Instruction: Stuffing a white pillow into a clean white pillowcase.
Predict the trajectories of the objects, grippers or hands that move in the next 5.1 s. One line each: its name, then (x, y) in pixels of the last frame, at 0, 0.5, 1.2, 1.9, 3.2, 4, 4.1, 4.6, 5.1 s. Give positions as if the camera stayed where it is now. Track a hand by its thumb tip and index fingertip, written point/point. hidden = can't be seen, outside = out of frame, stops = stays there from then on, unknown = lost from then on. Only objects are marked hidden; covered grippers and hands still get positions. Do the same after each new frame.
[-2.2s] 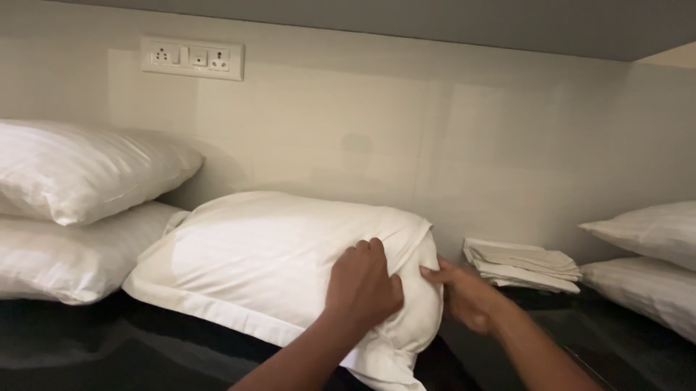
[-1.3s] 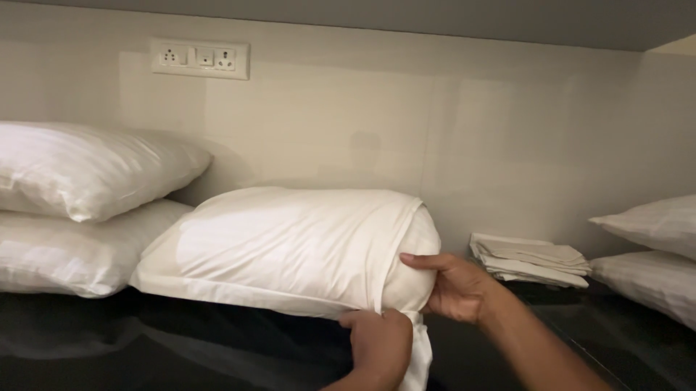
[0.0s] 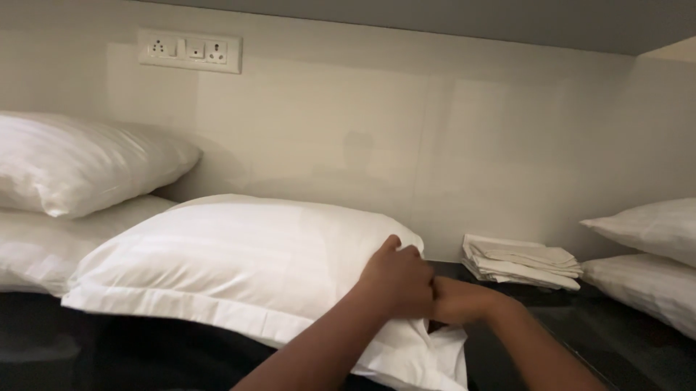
white pillow in a bordered white pillowcase: (261, 274) (249, 275) (250, 275) (241, 283) (255, 287) (261, 281) (260, 280) (256, 281) (251, 273)
left hand: (425, 295)/(414, 291) (441, 298)/(429, 279) (433, 276)/(427, 258) (426, 279)/(423, 256) (464, 306)/(432, 299) (463, 295)/(454, 287) (452, 343)/(432, 336) (406, 293)/(402, 291) (396, 271)/(391, 267)
right hand: (415, 312)/(408, 304) (425, 312)/(421, 300) (415, 297)/(421, 292) (420, 282)/(432, 276) (442, 238)/(441, 229) (452, 244)/(450, 242) (452, 246)/(449, 243) (449, 257)/(436, 247) (390, 261)/(408, 228)

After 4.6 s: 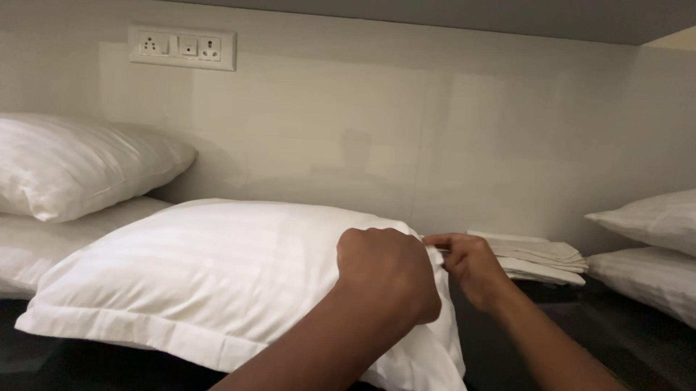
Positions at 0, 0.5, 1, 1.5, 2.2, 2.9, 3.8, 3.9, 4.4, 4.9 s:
white pillow in a bordered white pillowcase: (245, 288) (240, 279) (240, 277) (241, 275) (263, 273) (267, 277) (261, 288) (261, 289) (261, 289) (245, 291)
left hand: (404, 301)/(400, 299) (394, 277)/(389, 272) (382, 263)/(370, 238) (425, 240)/(423, 224) (417, 241)/(415, 220) (427, 283)/(405, 226) (434, 296)/(419, 277) (443, 280)/(428, 270) (455, 239)/(421, 237) (433, 223)/(433, 221)
right hand: (451, 259)/(439, 249) (389, 264)/(408, 229) (390, 260)/(433, 258) (390, 259)/(397, 233) (425, 253)/(416, 244) (427, 258)/(421, 231) (430, 258)/(429, 256) (437, 254)/(437, 257) (434, 254)/(428, 242) (436, 255)/(432, 257)

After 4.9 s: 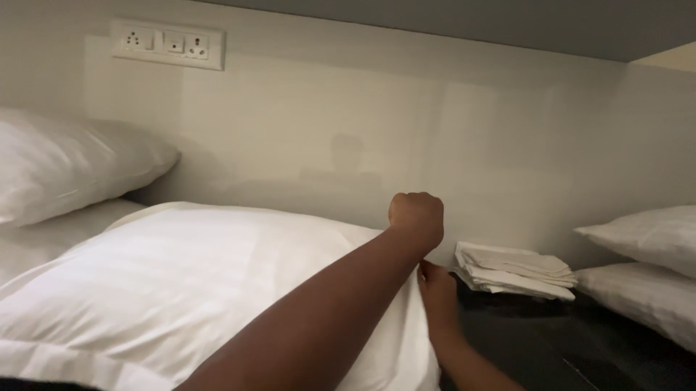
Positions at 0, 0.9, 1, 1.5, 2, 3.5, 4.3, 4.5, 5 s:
white pillow in a bordered white pillowcase: (223, 299) (224, 292) (231, 292) (246, 293) (247, 298) (263, 303) (324, 305) (346, 305) (334, 305)
left hand: (417, 234)/(417, 232) (428, 321)/(412, 294) (430, 329)/(419, 302) (448, 307)/(440, 289) (424, 353)/(421, 342) (245, 215)/(238, 216) (184, 237)/(178, 251) (193, 261)/(195, 254) (164, 239)/(152, 253)
right hand: (419, 266)/(415, 267) (385, 286)/(385, 288) (397, 316)/(391, 307) (402, 298)/(400, 295) (420, 279)/(401, 278) (393, 266)/(402, 256) (442, 265)/(439, 253) (465, 265)/(459, 266) (459, 262)/(459, 269)

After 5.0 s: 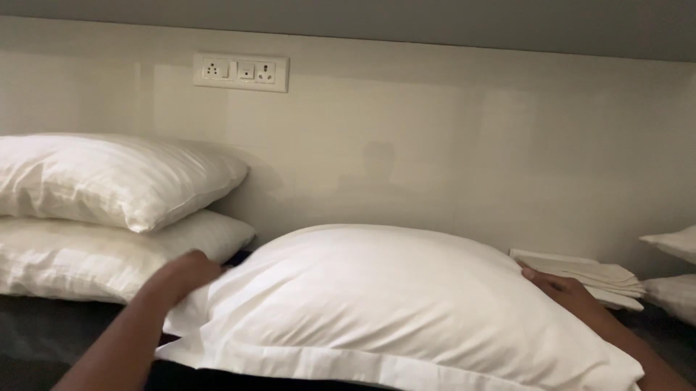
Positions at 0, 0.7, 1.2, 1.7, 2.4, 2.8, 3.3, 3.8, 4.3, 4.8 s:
white pillow in a bordered white pillowcase: (397, 311) (376, 306) (378, 305) (381, 308) (404, 238) (390, 296) (402, 303) (381, 299) (399, 298) (390, 300)
left hand: (239, 246)/(226, 259) (207, 224)/(202, 227) (228, 288)/(221, 289) (233, 248)/(213, 246) (227, 211)/(226, 209) (228, 230)/(228, 248) (318, 240)/(313, 216) (260, 244)/(242, 240) (263, 237)/(244, 247) (343, 346)/(353, 297)
right hand: (524, 269)/(521, 275) (507, 268)/(514, 297) (517, 275)/(517, 291) (497, 288)/(504, 261) (563, 246)/(561, 260) (606, 235)/(611, 258) (519, 237)/(533, 252) (505, 265)/(524, 300) (526, 272)/(548, 292) (406, 356)/(375, 283)

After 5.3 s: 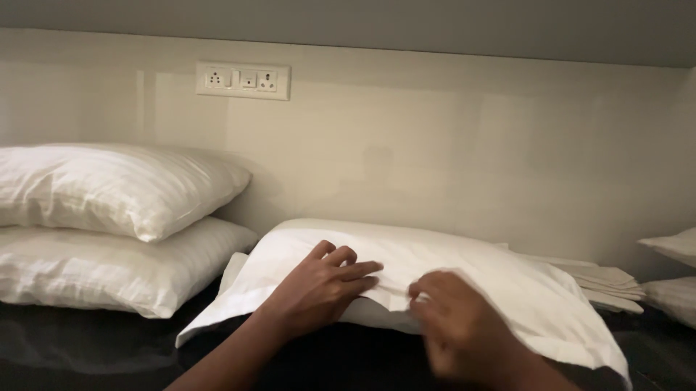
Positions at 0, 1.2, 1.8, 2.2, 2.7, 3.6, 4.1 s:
white pillow in a bordered white pillowcase: (408, 285) (429, 287) (413, 298) (407, 291) (401, 293) (384, 299) (383, 297)
left hand: (356, 294)/(370, 278) (362, 304)/(340, 305) (361, 252)/(361, 244) (314, 256)/(297, 234) (285, 245)/(263, 242) (576, 308)/(537, 295) (546, 291)/(537, 277)
right hand: (432, 312)/(415, 299) (358, 357)/(336, 339) (408, 285)/(428, 250) (451, 265)/(472, 245) (528, 264)/(544, 301) (494, 281)/(496, 281) (522, 305)/(503, 303)

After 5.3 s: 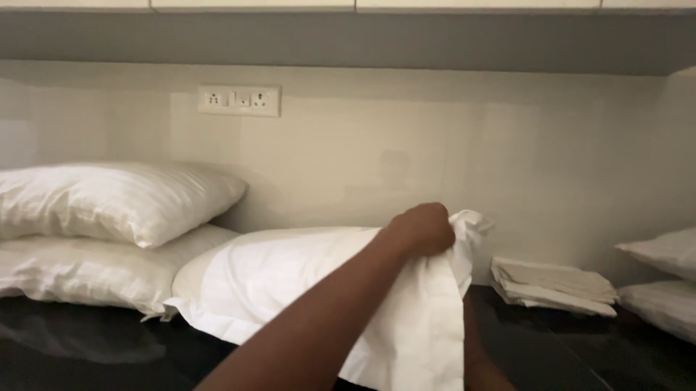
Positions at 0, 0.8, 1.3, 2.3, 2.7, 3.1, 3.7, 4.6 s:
white pillow in a bordered white pillowcase: (326, 293) (332, 296) (340, 293) (356, 310) (357, 311) (358, 312) (362, 307) (372, 293)
left hand: (444, 235)/(441, 231) (477, 242)/(472, 239) (537, 304)/(527, 289) (418, 279)/(399, 251) (429, 287)/(401, 255) (454, 308)/(433, 263) (493, 338)/(479, 285) (487, 364)/(521, 333)
right hand: (430, 292)/(440, 268) (441, 352)/(433, 320) (464, 293)/(443, 278) (507, 306)/(504, 315) (513, 275)/(505, 292) (486, 277)/(496, 298) (492, 288)/(492, 310) (536, 275)/(545, 293)

